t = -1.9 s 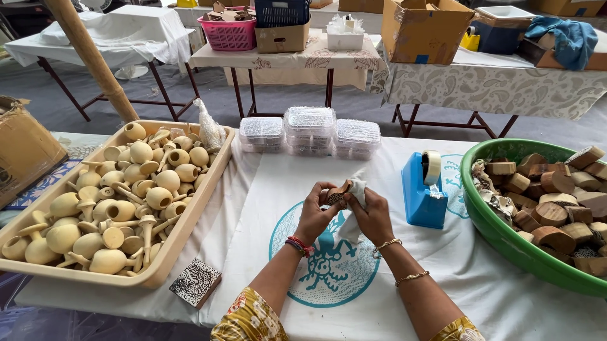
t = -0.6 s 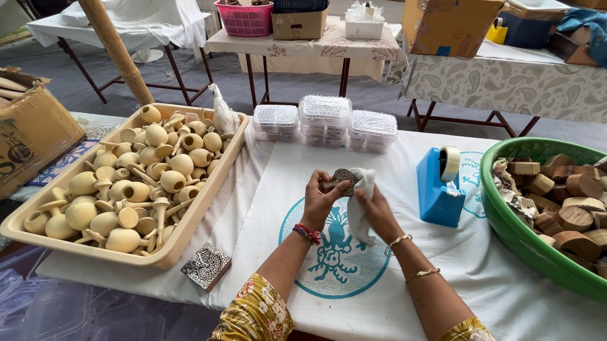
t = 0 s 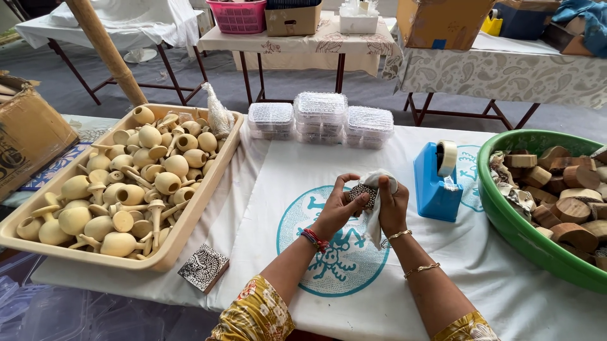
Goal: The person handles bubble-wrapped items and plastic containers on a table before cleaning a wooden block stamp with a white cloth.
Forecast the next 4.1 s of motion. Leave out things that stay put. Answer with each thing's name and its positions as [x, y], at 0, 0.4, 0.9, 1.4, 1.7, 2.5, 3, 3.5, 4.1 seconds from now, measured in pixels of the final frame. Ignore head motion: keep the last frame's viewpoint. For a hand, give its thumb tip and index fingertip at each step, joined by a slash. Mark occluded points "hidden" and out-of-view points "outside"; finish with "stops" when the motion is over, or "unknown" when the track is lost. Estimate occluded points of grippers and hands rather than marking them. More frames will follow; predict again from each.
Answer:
round carved wooden stamp: [361, 196] [340, 179] [339, 179] [344, 189] [358, 197] [345, 196] [350, 192] [353, 191] [363, 194]
white cloth: [376, 201] [361, 192] [355, 194] [357, 186] [368, 199] [357, 192] [363, 191] [365, 194] [373, 197]
left hand: [366, 197]/[360, 179] [343, 179]/[338, 171] [344, 182]/[341, 172] [352, 195]/[350, 183] [367, 208]/[366, 189] [352, 199]/[352, 190] [360, 199]/[356, 184] [361, 199]/[356, 184] [369, 206]/[363, 184]
right hand: [384, 179]/[373, 189] [374, 177]/[358, 176] [341, 197]/[351, 195] [354, 187]/[360, 178] [373, 176]/[366, 189] [356, 185]/[359, 193] [369, 176]/[358, 187] [375, 176]/[362, 185] [371, 182]/[363, 183]

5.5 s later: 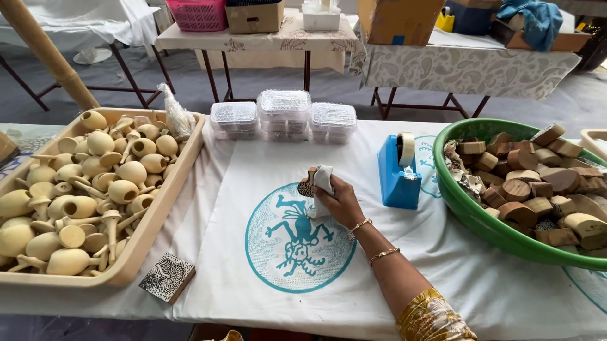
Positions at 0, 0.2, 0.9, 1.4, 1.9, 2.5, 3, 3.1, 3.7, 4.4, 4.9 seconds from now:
round carved wooden stamp: [308, 185] [308, 185] [318, 179] [312, 176] [302, 178] [306, 192] [307, 192] [303, 189] [296, 185] stops
white cloth: [323, 183] [323, 183] [330, 183] [327, 185] [305, 189] [317, 189] [320, 191] [317, 198] [309, 202] stops
right hand: [315, 189]/[318, 186] [315, 188]/[317, 184] [328, 177]/[328, 181] [324, 183]/[328, 181] [307, 196]/[307, 186] [315, 187]/[318, 183] [316, 185]/[322, 186] [315, 188]/[320, 188] [309, 197]/[313, 195] [310, 203]/[304, 198] [306, 206]/[304, 201]

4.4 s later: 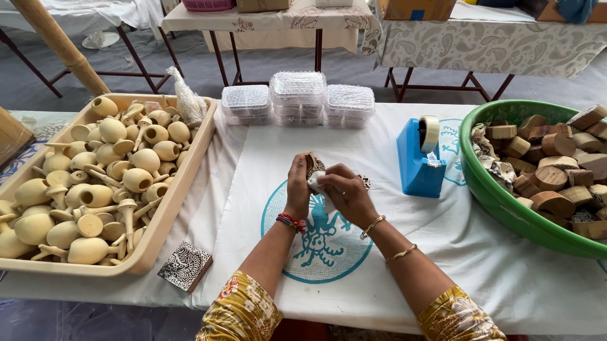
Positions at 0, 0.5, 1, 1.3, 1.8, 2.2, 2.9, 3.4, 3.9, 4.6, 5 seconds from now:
round carved wooden stamp: [314, 169] [314, 168] [313, 169] [317, 177] [315, 174] [312, 173] [316, 177] [315, 177] [314, 176] [312, 169] [323, 178]
white cloth: [318, 181] [320, 182] [319, 184] [334, 185] [335, 185] [327, 189] [334, 186] [334, 187] [330, 191] [341, 185] [341, 185]
left hand: [300, 156]/[315, 158] [302, 157]/[315, 157] [303, 157]/[318, 159] [305, 157]/[319, 162] [302, 155]/[318, 161] [302, 156]/[316, 163] [305, 157]/[318, 164] [302, 157]/[320, 166] [289, 157]/[317, 163] [307, 154]/[312, 157] [314, 160]/[327, 156]
right hand: [325, 185]/[320, 180] [322, 188]/[319, 183] [319, 190]/[316, 180] [328, 180]/[326, 172] [329, 179]/[328, 171] [321, 188]/[320, 180] [326, 181]/[327, 174] [327, 181]/[328, 171] [324, 191]/[322, 186] [335, 175]/[333, 167] [339, 167]/[332, 160]

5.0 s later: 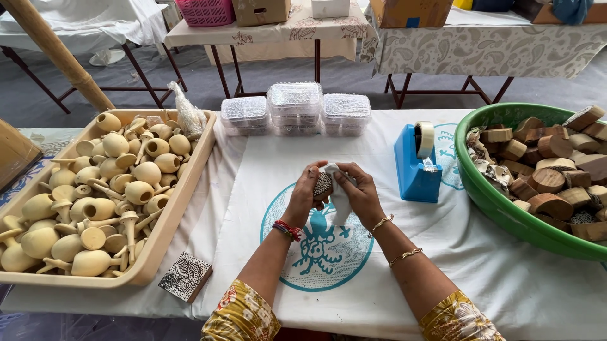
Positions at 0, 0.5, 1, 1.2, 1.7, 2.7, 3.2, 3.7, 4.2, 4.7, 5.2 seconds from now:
round carved wooden stamp: [322, 186] [326, 185] [323, 180] [332, 186] [317, 177] [309, 174] [328, 183] [337, 184] [344, 188] [333, 185] [322, 173]
white cloth: [340, 191] [344, 198] [338, 197] [346, 199] [332, 195] [323, 198] [341, 194] [349, 188] [353, 186] [347, 193] [339, 193]
left hand: [312, 168]/[326, 163] [318, 170]/[324, 158] [314, 166]/[320, 156] [323, 172]/[332, 165] [303, 162]/[312, 156] [302, 163]/[302, 162] [324, 172]/[325, 171] [334, 181]/[331, 171] [335, 180]/[337, 166] [323, 175]/[320, 160] [314, 167]/[317, 160]
right hand: [337, 174]/[331, 168] [339, 173]/[333, 174] [335, 173]/[330, 172] [340, 170]/[334, 170] [329, 175]/[327, 170] [326, 176]/[326, 171] [340, 167]/[336, 166] [344, 164]/[339, 162] [346, 164]/[342, 164] [341, 167]/[338, 169] [337, 171]/[335, 168]

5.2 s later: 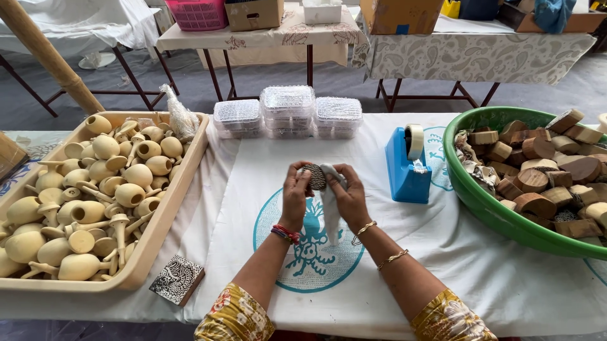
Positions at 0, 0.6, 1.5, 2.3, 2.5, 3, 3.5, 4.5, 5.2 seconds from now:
white cloth: [331, 197] [338, 194] [328, 198] [349, 181] [342, 187] [324, 182] [309, 182] [309, 194] [310, 194]
small carved wooden stamp with bold pattern: hidden hidden hidden [344, 196] [338, 193] [309, 178] [305, 186] [302, 178] [310, 181]
left hand: [306, 172]/[310, 164] [310, 173]/[308, 169] [306, 172]/[308, 161] [308, 179]/[299, 171] [306, 169]/[297, 167] [297, 155]/[315, 161] [297, 158]/[316, 168] [277, 157]/[306, 175] [292, 158]/[317, 179]
right hand: [329, 175]/[327, 172] [335, 173]/[332, 169] [322, 184]/[321, 182] [342, 181]/[351, 172] [334, 204]/[341, 178] [311, 193]/[318, 171] [317, 195]/[308, 175] [313, 202]/[308, 191] [314, 200]/[311, 186]

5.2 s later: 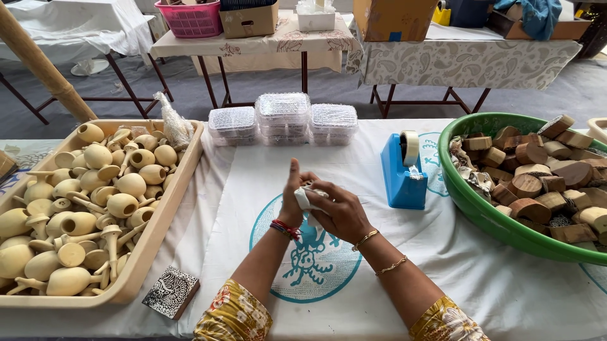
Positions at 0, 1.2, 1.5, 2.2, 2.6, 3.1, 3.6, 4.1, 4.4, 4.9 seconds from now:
white cloth: [306, 199] [323, 199] [320, 200] [324, 206] [326, 206] [324, 203] [330, 193] [311, 193] [297, 201] [299, 194]
small carved wooden stamp with bold pattern: [306, 186] [308, 192] [308, 194] [311, 196] [313, 198] [309, 196] [311, 194] [299, 185] [291, 180] hidden
left hand: [288, 162]/[314, 184] [299, 167]/[321, 167] [295, 165]/[317, 165] [307, 170]/[325, 168] [305, 169]/[323, 165] [298, 166]/[317, 160] [299, 166]/[311, 156] [285, 163]/[302, 157] [267, 161]/[289, 154] [275, 161]/[297, 155]
right hand: [311, 206]/[308, 191] [311, 196]/[316, 184] [309, 207]/[314, 184] [311, 211]/[317, 193] [313, 212]/[314, 193] [312, 205]/[313, 189] [326, 184]/[321, 180] [311, 193]/[311, 173] [300, 209]/[295, 188] [303, 206]/[299, 183]

